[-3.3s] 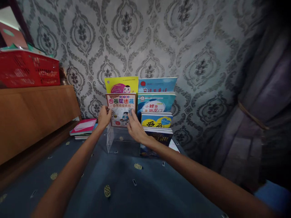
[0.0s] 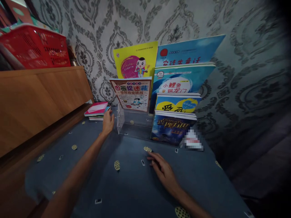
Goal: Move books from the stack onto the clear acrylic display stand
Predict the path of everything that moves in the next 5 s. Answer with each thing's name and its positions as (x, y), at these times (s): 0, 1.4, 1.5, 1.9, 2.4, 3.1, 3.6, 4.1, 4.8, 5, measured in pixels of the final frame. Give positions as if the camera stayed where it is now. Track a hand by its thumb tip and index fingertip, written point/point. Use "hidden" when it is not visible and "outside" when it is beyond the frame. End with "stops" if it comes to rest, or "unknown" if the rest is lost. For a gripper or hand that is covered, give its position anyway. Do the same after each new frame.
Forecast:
pink picture puzzle book: (97, 109) (98, 109) (98, 109) (98, 113) (102, 137) (106, 146) (121, 160) (156, 170) stops
left hand: (112, 113)/(113, 111) (102, 112)/(101, 114) (102, 113)/(100, 115) (102, 117)/(101, 119) (115, 141)/(111, 143) (104, 134)/(101, 131) (111, 146)/(106, 143) (133, 160)/(129, 160) (142, 157)/(144, 151) (142, 157)/(144, 151)
right hand: (152, 160)/(145, 153) (152, 159)/(146, 155) (152, 160)/(146, 155) (151, 160)/(146, 156) (150, 161)/(145, 157) (151, 162)/(143, 158) (154, 162)/(145, 155) (149, 174)/(140, 166) (146, 171)/(143, 160) (149, 167)/(150, 153)

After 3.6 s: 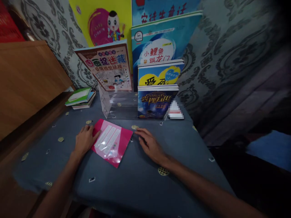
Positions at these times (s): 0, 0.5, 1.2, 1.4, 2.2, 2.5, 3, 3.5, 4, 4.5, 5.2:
pink picture puzzle book: (110, 142) (142, 144) (142, 143) (142, 143) (149, 152) (155, 160) (157, 156) (160, 157) (160, 154) (160, 156) (162, 155)
left hand: (99, 131)/(94, 130) (122, 140)/(118, 141) (130, 135)/(132, 129) (130, 135)/(132, 129) (130, 139)/(132, 133) (137, 155)/(136, 150) (141, 147)/(145, 139) (139, 143)/(141, 133) (140, 143)/(141, 133) (141, 143)/(140, 134) (162, 136)/(164, 130)
right hand: (140, 137)/(132, 133) (136, 148)/(128, 143) (134, 146)/(131, 137) (137, 142)/(137, 131) (154, 145)/(158, 134) (168, 159)/(173, 152) (174, 176)/(176, 173) (131, 138)/(129, 128) (134, 139)/(134, 126) (158, 130)/(154, 124) (173, 119)/(161, 118)

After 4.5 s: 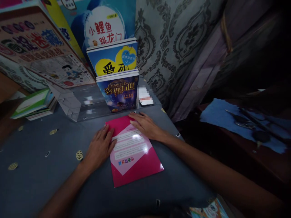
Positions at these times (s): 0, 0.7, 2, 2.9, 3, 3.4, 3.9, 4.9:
left hand: (115, 139)/(114, 130) (134, 126)/(137, 120) (136, 124)/(138, 119) (128, 127)/(128, 117) (130, 127)/(130, 117) (134, 127)/(136, 117) (134, 128)/(138, 120) (142, 139)/(146, 133)
right hand: (129, 121)/(126, 116) (140, 106)/(131, 108) (139, 110)/(132, 111) (130, 128)/(128, 118) (132, 125)/(132, 116) (134, 124)/(132, 115) (141, 128)/(136, 120) (145, 127)/(137, 124)

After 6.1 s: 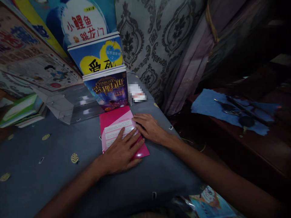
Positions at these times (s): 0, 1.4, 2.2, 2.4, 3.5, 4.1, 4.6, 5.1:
pink picture puzzle book: (121, 134) (118, 135) (109, 149) (105, 154) (106, 151) (106, 151) (105, 152) (104, 148)
left hand: (143, 161)/(145, 141) (120, 181)/(124, 164) (92, 195)/(104, 185) (92, 176)/(98, 175) (124, 128)/(121, 126) (121, 125)/(120, 127) (120, 128)/(119, 129) (110, 135)/(111, 124)
right hand: (135, 125)/(129, 121) (147, 168)/(135, 157) (138, 193)/(128, 180) (129, 200)/(119, 192) (131, 113)/(127, 111) (131, 112)/(127, 111) (127, 125)/(120, 123) (116, 128)/(108, 126)

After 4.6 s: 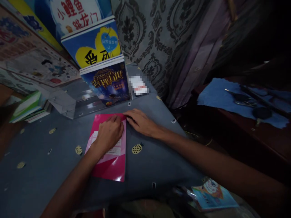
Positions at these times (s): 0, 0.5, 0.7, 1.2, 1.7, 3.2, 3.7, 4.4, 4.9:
pink picture puzzle book: (107, 145) (106, 141) (108, 138) (105, 136) (104, 139) (105, 136) (105, 137) (105, 137) (105, 147)
left hand: (121, 122)/(120, 123) (111, 130)/(113, 119) (109, 124)/(109, 116) (126, 157)/(124, 145) (121, 154)/(124, 148) (100, 130)/(99, 120) (100, 130)/(99, 120) (100, 132)/(100, 121) (103, 139)/(103, 126)
right hand: (127, 119)/(121, 118) (117, 123)/(109, 121) (114, 118)/(107, 117) (117, 124)/(109, 122) (126, 137)/(118, 134) (107, 125)/(104, 114) (105, 124)/(104, 114) (109, 126)/(103, 120) (127, 183)/(113, 153)

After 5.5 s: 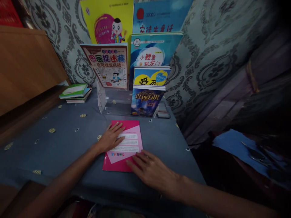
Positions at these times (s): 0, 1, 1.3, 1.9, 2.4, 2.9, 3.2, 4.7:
pink picture puzzle book: (124, 144) (119, 129) (124, 113) (125, 109) (122, 108) (122, 108) (122, 108) (106, 53)
left hand: (124, 137)/(126, 128) (108, 122)/(116, 128) (102, 114)/(109, 117) (106, 101)/(116, 104) (106, 105)/(112, 106) (113, 110)/(110, 106) (110, 109)/(109, 107) unknown
right hand: (137, 168)/(128, 163) (137, 130)/(130, 127) (137, 109)/(135, 100) (133, 114)/(135, 110) (131, 116)/(131, 113) (133, 117)/(132, 112) (133, 116)/(130, 112) (125, 61)/(123, 59)

